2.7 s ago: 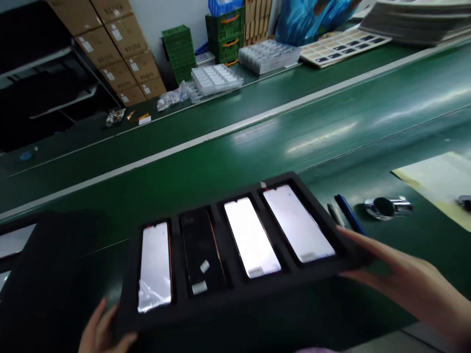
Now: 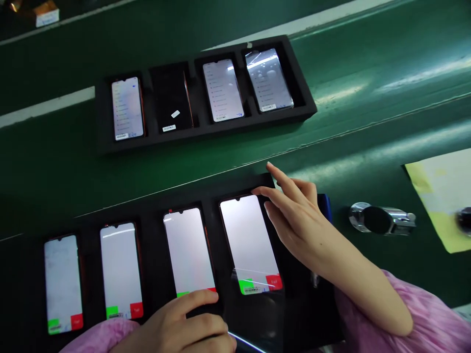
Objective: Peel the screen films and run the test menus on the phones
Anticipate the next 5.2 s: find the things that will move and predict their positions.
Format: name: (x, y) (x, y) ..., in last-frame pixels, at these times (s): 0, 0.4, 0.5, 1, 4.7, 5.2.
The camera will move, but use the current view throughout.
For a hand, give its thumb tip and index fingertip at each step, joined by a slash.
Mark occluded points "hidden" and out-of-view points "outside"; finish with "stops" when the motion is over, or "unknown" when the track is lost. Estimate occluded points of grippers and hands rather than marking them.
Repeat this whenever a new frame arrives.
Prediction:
clear screen film: (250, 245) (238, 301) (231, 293) (225, 221) (223, 237) (223, 237)
clear screen film: (189, 253) (189, 253) (189, 253) (189, 253) (184, 216) (193, 241)
right hand: (267, 203)/(254, 194) (299, 245)/(278, 234) (290, 334)/(266, 335) (236, 212)/(231, 215) (186, 202)/(192, 206) unknown

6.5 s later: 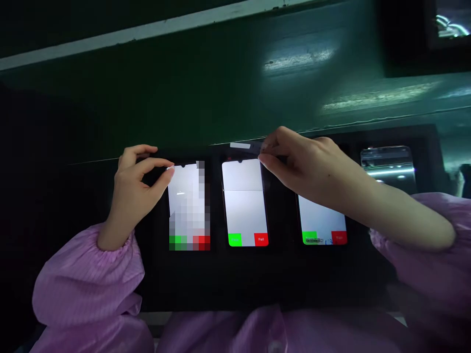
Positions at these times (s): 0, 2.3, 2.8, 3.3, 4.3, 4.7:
clear screen film: (244, 176) (246, 205) stops
clear screen film: (188, 206) (186, 212) (181, 183) (185, 174) (187, 177) (187, 207)
right hand: (264, 154)/(262, 152) (196, 205)/(193, 211) (180, 165)/(194, 166) (194, 166)/(204, 166) (196, 172)/(205, 172) (190, 207)/(198, 207)

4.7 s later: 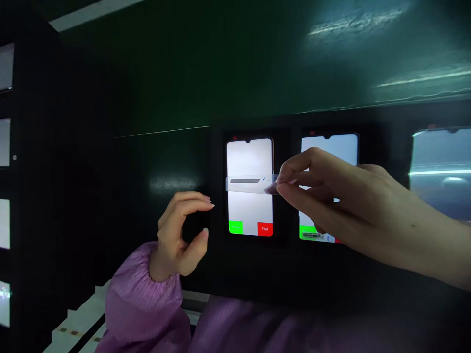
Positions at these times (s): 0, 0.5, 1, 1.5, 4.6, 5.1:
left hand: (205, 227)/(210, 206) (213, 254)/(230, 238) (250, 255)/(273, 243) (280, 228)/(300, 205) (296, 237)/(323, 206) (224, 247)/(227, 226)
right hand: (278, 185)/(282, 187) (348, 274)/(326, 244) outside outside outside outside

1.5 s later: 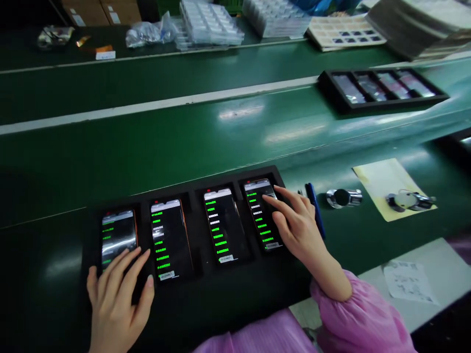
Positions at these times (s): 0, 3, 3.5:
left hand: (147, 278)/(148, 254) (144, 283)/(147, 253) (96, 323)/(96, 294)
right hand: (275, 209)/(262, 196) (235, 251)/(227, 229) (282, 261)/(273, 248)

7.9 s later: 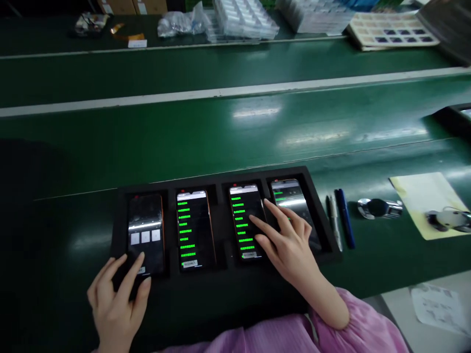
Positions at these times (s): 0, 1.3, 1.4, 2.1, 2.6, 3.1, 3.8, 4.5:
left hand: (145, 273)/(141, 256) (144, 257)/(131, 240) (144, 257)/(130, 239) (147, 277)/(142, 258) (149, 273)/(143, 255) (150, 274)/(144, 256) (150, 266)/(144, 250) (134, 284)/(122, 263)

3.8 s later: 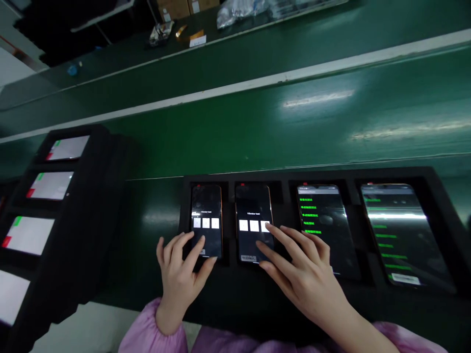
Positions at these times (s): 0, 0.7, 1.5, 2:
left hand: (209, 251)/(205, 236) (196, 263)/(186, 242) (237, 268)/(224, 242) (256, 270)/(246, 244)
right hand: (263, 256)/(258, 244) (264, 257)/(258, 244) (264, 254)/(260, 229) (395, 276)/(370, 255)

